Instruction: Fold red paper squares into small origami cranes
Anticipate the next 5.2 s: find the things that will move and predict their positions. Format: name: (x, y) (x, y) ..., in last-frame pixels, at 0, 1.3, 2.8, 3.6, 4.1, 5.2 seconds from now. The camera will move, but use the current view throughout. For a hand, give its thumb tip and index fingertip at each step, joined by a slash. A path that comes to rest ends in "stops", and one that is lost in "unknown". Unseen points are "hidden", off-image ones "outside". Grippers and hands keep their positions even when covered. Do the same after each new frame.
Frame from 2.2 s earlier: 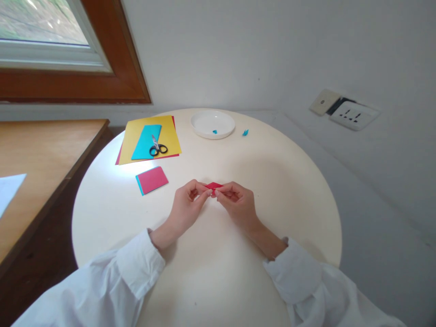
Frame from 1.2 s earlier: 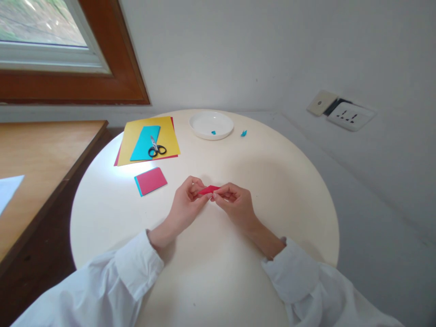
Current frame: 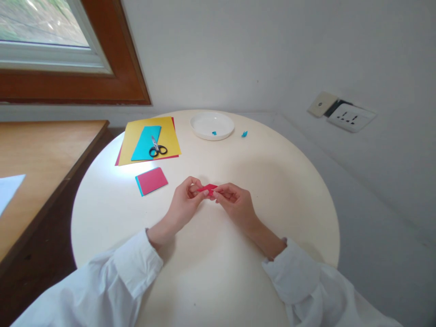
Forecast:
left hand: (212, 190)/(202, 189) (213, 192)/(200, 196) (216, 199)/(206, 192) (211, 188)/(205, 184) (213, 189)/(208, 190) (216, 192)/(208, 193)

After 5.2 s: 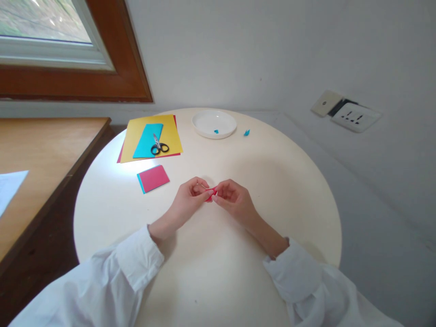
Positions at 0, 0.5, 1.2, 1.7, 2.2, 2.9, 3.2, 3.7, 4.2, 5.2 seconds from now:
folded red origami paper: (211, 193) (211, 196) (212, 185) (212, 186) (212, 186) (212, 184) (212, 184) (211, 184) (211, 185) (211, 189)
left hand: (217, 189)/(210, 190) (218, 190)/(211, 192) (215, 190)/(215, 191) (213, 189)/(211, 192) (211, 189)/(209, 192) (212, 189)/(211, 190) (212, 189)/(211, 191) (211, 188)/(207, 193) (214, 188)/(198, 184) (211, 188)/(210, 195)

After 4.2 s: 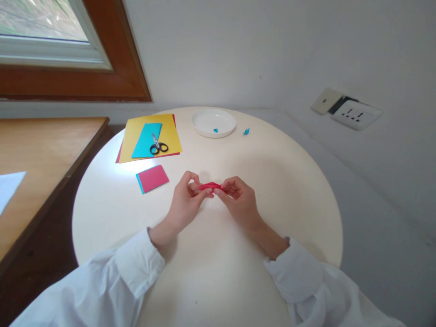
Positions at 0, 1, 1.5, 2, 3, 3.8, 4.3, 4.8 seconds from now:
left hand: (214, 189)/(198, 185) (211, 188)/(210, 196) (211, 191)/(206, 200) (211, 190)/(209, 196) (211, 183)/(211, 192) (215, 188)/(214, 188) stops
right hand: (216, 190)/(223, 190) (214, 191)/(221, 193) (212, 195)/(218, 186) (213, 192)/(216, 186) (217, 188)/(217, 195) (218, 188)/(215, 186) (218, 191)/(215, 188) (218, 190)/(215, 191)

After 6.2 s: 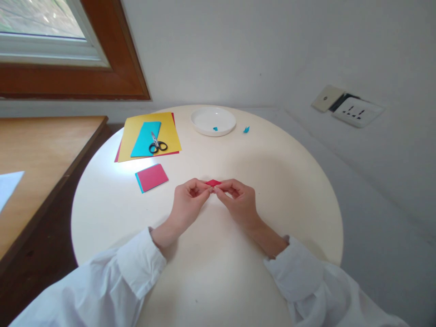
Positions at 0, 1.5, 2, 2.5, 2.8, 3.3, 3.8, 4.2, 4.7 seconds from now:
left hand: (213, 189)/(210, 192) (218, 187)/(207, 182) (215, 188)/(215, 189) (218, 189)/(219, 188) (218, 188)/(219, 189) (214, 187)/(213, 191) (216, 191)/(218, 195) stops
right hand: (215, 189)/(215, 191) (218, 186)/(228, 185) (216, 187)/(227, 186) (215, 187)/(227, 189) (215, 187)/(225, 187) (219, 183)/(220, 179) (219, 186)/(217, 186) stops

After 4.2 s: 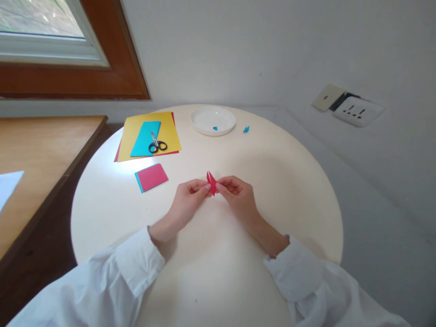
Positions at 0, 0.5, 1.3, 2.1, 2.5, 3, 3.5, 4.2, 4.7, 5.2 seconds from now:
left hand: (214, 185)/(216, 189) (212, 185)/(216, 191) (219, 188)/(214, 184) (214, 187)/(214, 189) (216, 187)/(214, 188) (214, 186)/(211, 188) (213, 187)/(210, 189) (213, 185)/(202, 190) (213, 183)/(213, 190) (212, 186)/(210, 191)

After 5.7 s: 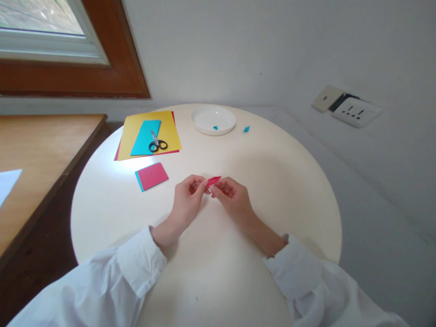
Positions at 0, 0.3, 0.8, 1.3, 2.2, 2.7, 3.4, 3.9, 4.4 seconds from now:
left hand: (211, 180)/(210, 185) (212, 182)/(212, 188) (214, 183)/(213, 189) (214, 184)/(213, 189) (218, 190)/(215, 194) (219, 191)/(219, 194) (215, 188)/(214, 190) stops

